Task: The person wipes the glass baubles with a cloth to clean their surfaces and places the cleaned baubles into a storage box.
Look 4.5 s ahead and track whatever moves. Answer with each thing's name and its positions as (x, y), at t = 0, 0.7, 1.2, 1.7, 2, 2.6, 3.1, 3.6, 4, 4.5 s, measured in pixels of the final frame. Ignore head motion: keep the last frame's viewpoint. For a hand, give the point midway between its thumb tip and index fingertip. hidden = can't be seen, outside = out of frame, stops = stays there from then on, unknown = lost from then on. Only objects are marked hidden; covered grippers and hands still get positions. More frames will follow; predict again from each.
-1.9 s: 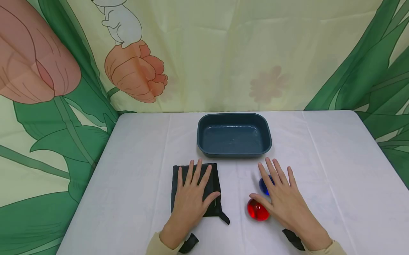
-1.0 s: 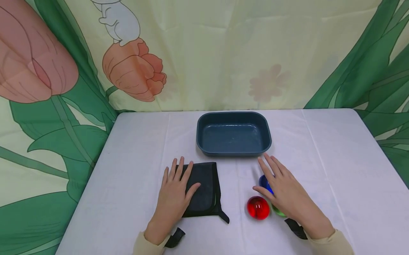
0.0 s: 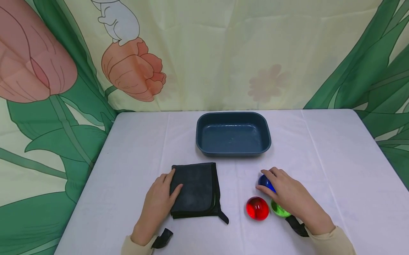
dark gray folded cloth: (196, 189) (196, 188) (194, 189) (193, 189) (194, 187) (197, 185) (203, 185) (212, 185) (214, 188) (216, 186)
blue glass bauble: (267, 183) (268, 183) (269, 180) (271, 177) (272, 175) (267, 174) (256, 174) (238, 177) (229, 179) (230, 176)
left hand: (180, 178) (178, 179) (178, 182) (178, 183) (179, 178) (184, 176) (194, 175) (203, 175) (210, 175) (214, 178)
right hand: (262, 184) (262, 183) (264, 181) (266, 177) (267, 176) (263, 173) (251, 175) (233, 178) (224, 180) (227, 177)

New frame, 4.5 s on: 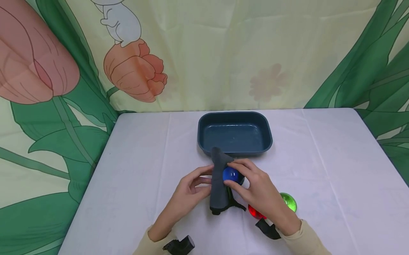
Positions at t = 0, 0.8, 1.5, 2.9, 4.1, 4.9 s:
blue glass bauble: (233, 176) (233, 176) (233, 178) (224, 178) (224, 175) (227, 176)
left hand: (216, 178) (226, 182) (227, 182) (222, 178) stops

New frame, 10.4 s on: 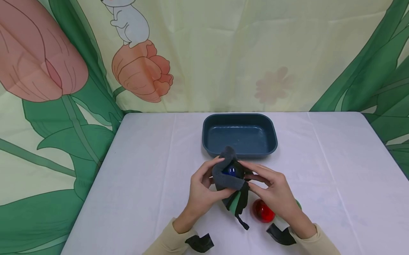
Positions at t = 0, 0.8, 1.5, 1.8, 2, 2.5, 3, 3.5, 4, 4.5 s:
right hand: (245, 175) (241, 181) (242, 175) (244, 175) (243, 176) (240, 182) (241, 181) (242, 178) (242, 182) (242, 178)

